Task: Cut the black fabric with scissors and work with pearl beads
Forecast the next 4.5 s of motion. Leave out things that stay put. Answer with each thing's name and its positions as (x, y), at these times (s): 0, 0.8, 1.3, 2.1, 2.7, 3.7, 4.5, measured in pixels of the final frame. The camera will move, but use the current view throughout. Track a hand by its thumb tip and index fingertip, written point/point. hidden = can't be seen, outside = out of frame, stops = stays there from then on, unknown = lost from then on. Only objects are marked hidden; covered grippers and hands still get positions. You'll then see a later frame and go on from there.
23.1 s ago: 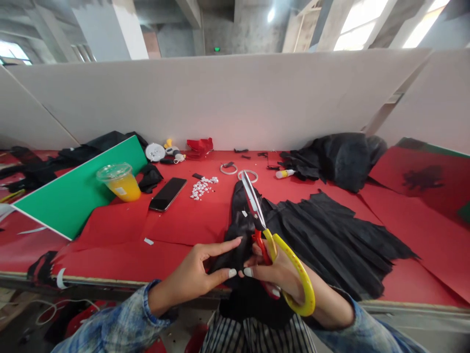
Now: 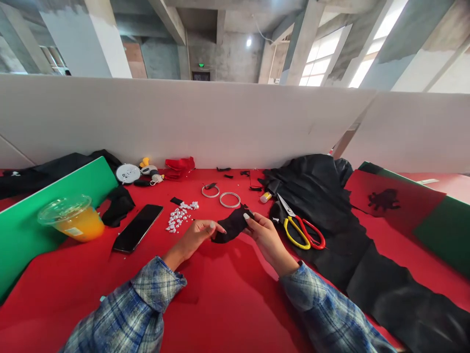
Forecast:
yellow and red handled scissors: (295, 222) (295, 222) (295, 222) (301, 236) (289, 219) (230, 243) (227, 251)
small black fabric piece: (232, 225) (230, 223) (227, 229) (208, 224) (207, 226) (198, 221) (195, 229)
left hand: (218, 224)/(222, 233) (214, 236)/(212, 218) (223, 230)/(222, 216) (207, 215)/(208, 216) (207, 216)/(207, 218) (196, 207)/(197, 209) (195, 207)/(195, 211)
right hand: (246, 216)/(242, 216) (248, 221)/(248, 214) (240, 225)/(239, 216) (298, 227)/(297, 231) (294, 226)/(298, 229) (234, 260)/(219, 247) (233, 263)/(223, 274)

